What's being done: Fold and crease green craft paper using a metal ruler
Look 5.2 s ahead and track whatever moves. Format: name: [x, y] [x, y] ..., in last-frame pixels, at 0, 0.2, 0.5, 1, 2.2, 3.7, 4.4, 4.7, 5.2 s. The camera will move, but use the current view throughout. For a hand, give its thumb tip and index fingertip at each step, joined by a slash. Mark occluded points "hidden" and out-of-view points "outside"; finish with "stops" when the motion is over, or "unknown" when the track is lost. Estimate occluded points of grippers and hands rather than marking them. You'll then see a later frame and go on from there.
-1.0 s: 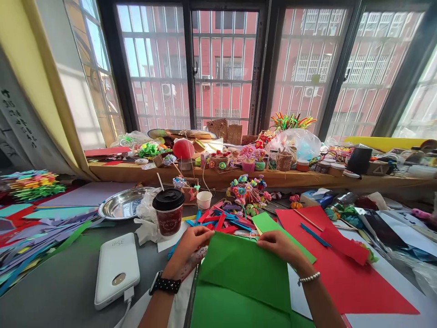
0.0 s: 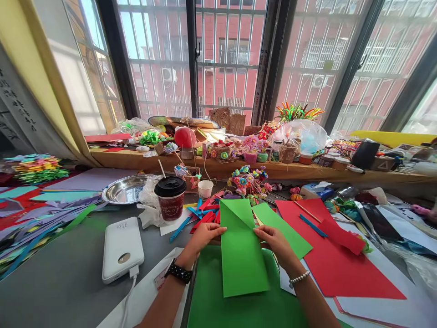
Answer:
folded green craft paper: [242, 248] [239, 266] [233, 302] [235, 297] stops
metal ruler: [171, 270] [171, 270] [171, 270] [171, 270] [171, 270] [261, 226] [256, 233] [257, 233] [260, 239]
left hand: [230, 229]/[224, 235] [230, 242]/[222, 246] [229, 266]/[216, 272] [218, 267]/[214, 274] [243, 271]/[241, 246] [250, 257]/[243, 234] [248, 259]/[238, 232] [249, 258]/[238, 232] [245, 252]/[239, 234]
right hand: [253, 229]/[255, 236] [255, 246]/[257, 243] [243, 304]/[240, 265] [247, 298]/[241, 258] [251, 294]/[246, 260] [260, 224]/[259, 229] [250, 233]/[245, 234] [250, 236]/[246, 236] [252, 241]/[248, 240]

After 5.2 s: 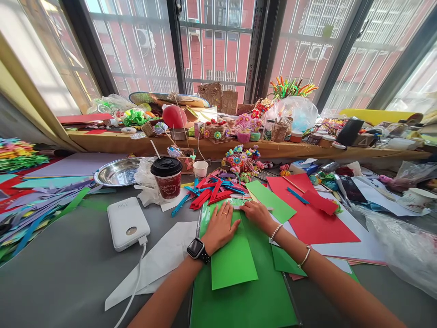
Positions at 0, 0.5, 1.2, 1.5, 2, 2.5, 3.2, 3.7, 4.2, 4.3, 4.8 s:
metal ruler: [252, 208] [255, 221] [267, 248] [269, 257] [272, 270] [275, 276] [252, 208] [255, 214] [256, 218] [257, 220] [265, 236]
right hand: [245, 211]/[241, 211] [249, 224]/[245, 224] [257, 254]/[250, 251] [261, 267]/[251, 261] [266, 285]/[254, 279] [270, 295]/[257, 289] [244, 209]/[241, 210] [246, 218]/[244, 218] [247, 221]/[245, 222] [249, 224]/[246, 225] [256, 240]/[249, 236]

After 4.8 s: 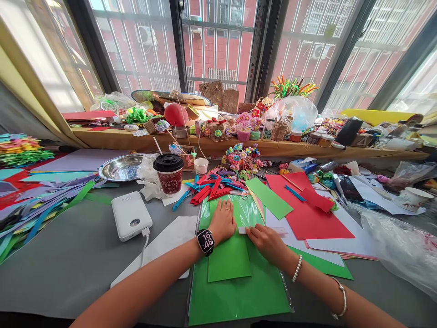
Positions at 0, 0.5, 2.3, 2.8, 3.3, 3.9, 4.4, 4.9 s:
metal ruler: [262, 231] [268, 264] [251, 215] stops
black smartphone: [349, 190] [349, 190] [349, 190] [346, 183] [343, 176] [303, 157] [230, 159] [238, 155]
left hand: [234, 218]/[233, 203] [234, 217]/[233, 204] [229, 219]/[233, 204] [229, 216]/[237, 202] [228, 216]/[236, 202] [238, 208]/[237, 196] [213, 154]/[235, 149] [224, 143]/[246, 147]
right hand: [254, 234]/[247, 230] [261, 276]/[248, 269] [345, 187]/[361, 193] unknown

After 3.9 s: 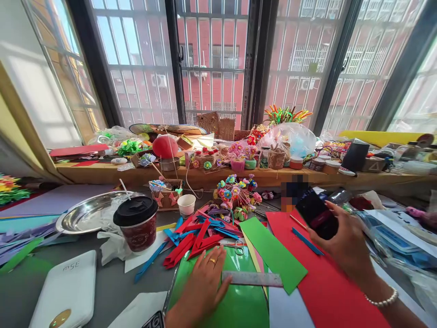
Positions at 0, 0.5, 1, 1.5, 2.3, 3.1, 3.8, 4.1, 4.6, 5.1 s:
black smartphone: [312, 210] [205, 219] [211, 221] [206, 237] [198, 245] [198, 251] [197, 258] [204, 258] [206, 257] [208, 257]
left hand: [229, 277]/[229, 253] [190, 203]/[220, 193] [201, 190]/[231, 194] [199, 196]/[229, 205] [194, 199]/[239, 215] [196, 204]/[233, 220] [207, 208]/[242, 226] stops
right hand: [309, 223]/[325, 201] [210, 246]/[223, 208] [218, 213]/[228, 189] [232, 220]/[229, 196] [232, 244]/[229, 207] [237, 237]/[225, 211] [248, 237]/[241, 230] [240, 246]/[232, 221] [239, 238]/[233, 218] [242, 227]/[240, 225]

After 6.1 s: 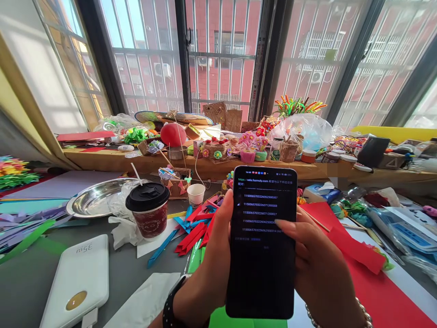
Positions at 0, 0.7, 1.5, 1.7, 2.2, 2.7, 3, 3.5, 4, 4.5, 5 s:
black smartphone: [262, 241] [265, 241] [260, 238] [257, 237] [257, 236] [257, 237] [257, 237] [257, 237] [247, 230] [261, 271] [311, 292]
left hand: [236, 190]/[287, 210] [241, 195]/[291, 226] [233, 193]/[279, 213] [227, 191]/[278, 211] [226, 191]/[275, 216] [227, 191]/[273, 220] [228, 191]/[274, 210] [228, 191]/[274, 206] [220, 191]/[269, 202] [238, 231]/[281, 249] [242, 258]/[245, 250]
right hand: [278, 224]/[275, 211] [295, 206]/[288, 219] [285, 215]/[277, 206] [275, 240]/[259, 191] [281, 238]/[261, 189] [284, 240]/[262, 189] [280, 235]/[261, 188] [284, 235]/[262, 187] [289, 203]/[267, 208] [299, 306]/[277, 297] [349, 317]/[327, 313]

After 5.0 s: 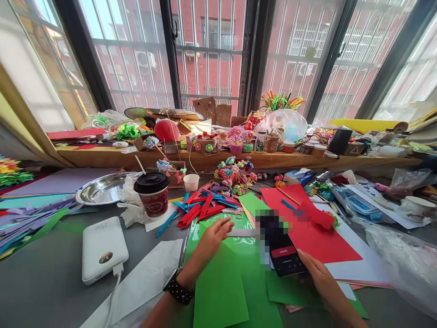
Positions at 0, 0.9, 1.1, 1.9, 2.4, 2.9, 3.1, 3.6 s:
metal ruler: hidden [247, 234] [248, 233] [245, 224] [245, 235] [251, 257] [254, 273] [264, 318]
black smartphone: [280, 244] [294, 239] stops
left hand: [228, 222]/[232, 219] [234, 260]/[225, 231] [235, 259]/[225, 231] [234, 257]/[224, 229] [219, 245]/[222, 229] [222, 244]/[224, 229] stops
right hand: [299, 251]/[289, 254] [260, 240]/[254, 233] [248, 233]/[241, 234] [241, 225]/[234, 224] [240, 238]/[235, 239] [245, 259]/[238, 259] [249, 278]/[239, 275] outside/[246, 327]

